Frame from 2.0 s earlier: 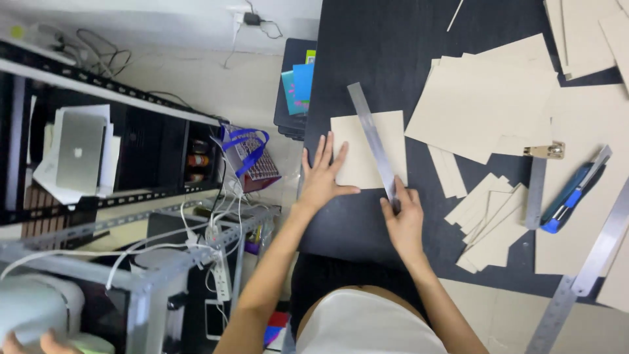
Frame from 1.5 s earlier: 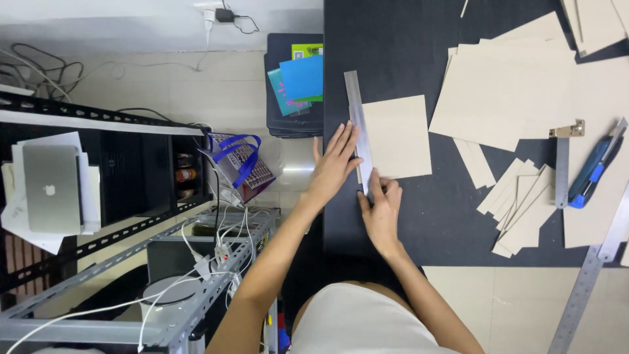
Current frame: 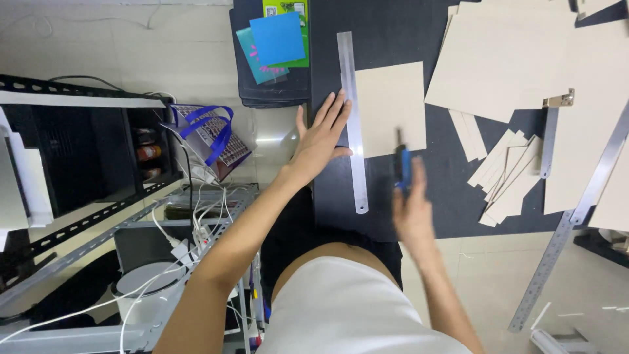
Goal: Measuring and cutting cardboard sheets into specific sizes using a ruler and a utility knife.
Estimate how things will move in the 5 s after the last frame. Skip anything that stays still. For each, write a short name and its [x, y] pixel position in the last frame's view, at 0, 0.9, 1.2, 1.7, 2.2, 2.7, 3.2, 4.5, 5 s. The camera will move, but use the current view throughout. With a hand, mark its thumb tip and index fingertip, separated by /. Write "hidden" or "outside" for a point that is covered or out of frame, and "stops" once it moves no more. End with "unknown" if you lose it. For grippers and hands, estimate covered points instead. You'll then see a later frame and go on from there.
blue and black utility knife: [402, 165] [376, 190] [373, 190] [373, 188] [372, 187] [371, 188] [356, 96] [358, 152] [357, 93]
right hand: [395, 192]/[414, 159] [382, 214]/[383, 180] [376, 216]/[376, 183] [377, 216]/[377, 183] [375, 216]/[376, 183] [375, 216]/[375, 183] [362, 125]/[360, 90] [367, 180]/[367, 147] [363, 115]/[363, 84]

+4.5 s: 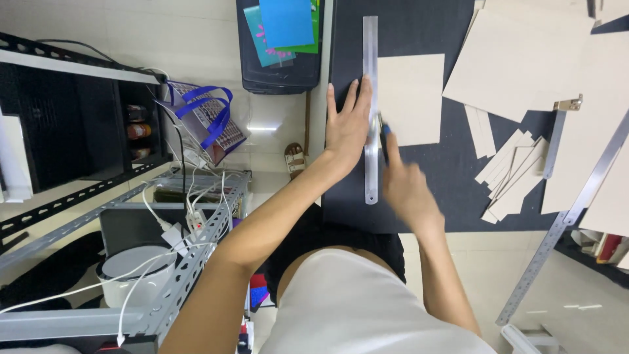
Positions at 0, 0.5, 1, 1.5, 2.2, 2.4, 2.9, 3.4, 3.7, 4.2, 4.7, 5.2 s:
short steel ruler: [371, 109] [371, 114] [372, 114] [395, 110] [390, 101] [390, 96] [394, 93] [394, 93] [393, 93] [391, 101] stops
blue and black utility knife: [385, 140] [390, 78] [399, 133] [455, 159] [425, 147] [418, 143] [418, 142] [418, 139] [418, 123] [420, 93] [405, 138] [418, 78]
small square cardboard sheet: [406, 100] [413, 92] [412, 102] [418, 102] [418, 102] [418, 102] [422, 100] [420, 100] [419, 99] [425, 98] [419, 100] [426, 96]
narrow cardboard strip: hidden hidden hidden [373, 110] [368, 127] [352, 176] [352, 182] stops
left hand: [367, 134]/[369, 89] [369, 139]/[370, 88] [373, 140]/[375, 88] [370, 97]/[367, 54] [365, 132]/[378, 88] [361, 150]/[368, 112] [393, 120]/[398, 78] [390, 121]/[396, 79] [389, 120]/[395, 79] [382, 127]/[391, 71] stops
right hand: [389, 169]/[390, 136] [391, 103]/[395, 70] [370, 172]/[401, 154] [415, 177]/[432, 171] [389, 163]/[412, 160] [385, 161]/[407, 159] [386, 161]/[405, 157] [383, 157]/[404, 156] [386, 144]/[407, 142] [408, 121]/[429, 92] [405, 161]/[411, 128] [419, 105]/[423, 71]

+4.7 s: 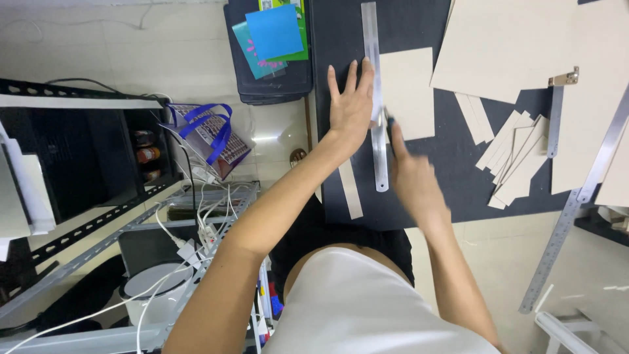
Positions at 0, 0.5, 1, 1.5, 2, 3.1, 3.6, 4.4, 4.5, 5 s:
short steel ruler: [375, 96] [375, 99] [375, 98] [374, 101] [375, 101] [401, 99] [398, 93] [393, 88] stops
blue and black utility knife: [391, 134] [395, 73] [396, 172] [385, 78] [417, 189] [455, 140] [438, 136] [433, 133] stops
small square cardboard sheet: [405, 94] [411, 89] [405, 96] [408, 90] [406, 98] [417, 96] [420, 90] [415, 88] stops
left hand: [373, 124]/[370, 67] [372, 125]/[369, 68] [371, 125]/[369, 68] [369, 126]/[367, 74] [371, 126]/[370, 70] [359, 165]/[352, 148] [402, 117]/[402, 76] [391, 126]/[401, 73] stops
right hand: [394, 156]/[396, 123] [400, 100]/[399, 66] [402, 200]/[399, 169] [394, 105]/[390, 74] [416, 215]/[422, 183] [410, 157]/[429, 154] [401, 151]/[420, 149] [396, 151]/[416, 148] stops

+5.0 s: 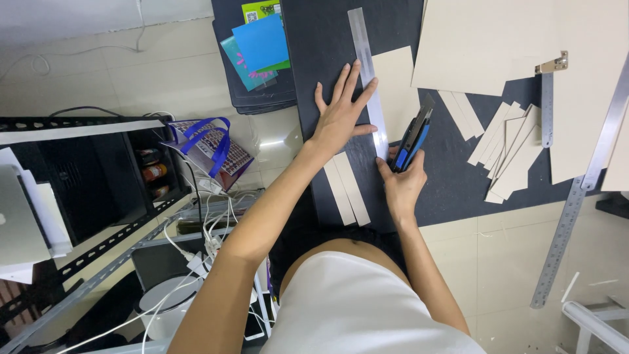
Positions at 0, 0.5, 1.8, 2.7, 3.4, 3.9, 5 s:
short steel ruler: [371, 95] [371, 97] [374, 101] [375, 103] [377, 104] [405, 95] [394, 97]
blue and black utility knife: [413, 137] [412, 137] [406, 85] [405, 75] [417, 138] [456, 143] [451, 142]
small square cardboard sheet: [394, 93] [394, 94] [390, 96] [391, 96] [398, 96] [410, 96] [410, 96]
narrow cardboard strip: hidden hidden hidden hidden hidden [374, 103] [356, 176]
left hand: [374, 130]/[377, 80] [376, 130]/[373, 96] [374, 140]/[370, 87] [376, 141]/[371, 93] [379, 142]/[373, 91] [389, 123]/[381, 79] [375, 156]/[368, 113]
right hand: [379, 159]/[397, 154] [378, 161]/[399, 153] [412, 114]/[418, 78] [408, 106]/[409, 73] [397, 176]/[422, 162] [412, 161]/[430, 158] [413, 157]/[431, 152]

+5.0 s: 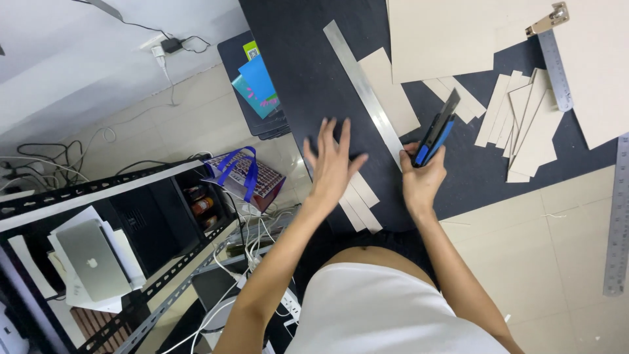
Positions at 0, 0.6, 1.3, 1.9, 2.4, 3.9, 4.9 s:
blue and black utility knife: [437, 131] [403, 113] [395, 115] [408, 97] [402, 93] [358, 88] [403, 89]
narrow cardboard strip: [358, 181] [346, 191] stops
left hand: [366, 159]/[348, 122] [373, 117]/[361, 78] [381, 120]/[363, 87] [383, 135]/[359, 86] [383, 133]/[357, 86] [379, 128]/[359, 87] [378, 124]/[345, 71]
right hand: [403, 153]/[419, 145] [383, 141]/[394, 131] [381, 143]/[394, 131] [386, 131]/[394, 122] [392, 118]/[400, 116] [368, 105]/[359, 76] [379, 135]/[410, 111]

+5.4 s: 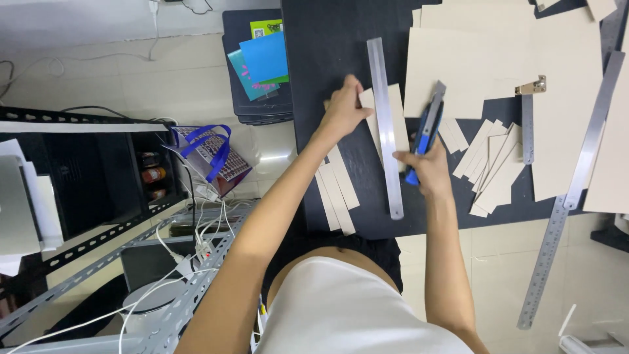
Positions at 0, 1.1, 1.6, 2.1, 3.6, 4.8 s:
short steel ruler: [385, 128] [334, 89] [341, 92] stops
blue and black utility knife: [428, 130] [367, 75] [358, 97] [357, 101] [358, 95] [335, 49]
small square cardboard sheet: [398, 126] [327, 87] [330, 85] [340, 82] stops
narrow cardboard strip: [374, 123] [351, 201] stops
large cardboard sheet: [445, 74] [426, 84] stops
left hand: [374, 113]/[361, 94] [338, 113]/[318, 80] [339, 108]/[335, 76] [343, 110]/[334, 79] [343, 115]/[328, 76] [341, 119]/[329, 86]
right hand: [395, 154]/[415, 136] [349, 115]/[363, 96] [345, 130]/[361, 112] [346, 131]/[359, 113] [341, 130]/[356, 111] [342, 68]/[340, 36]

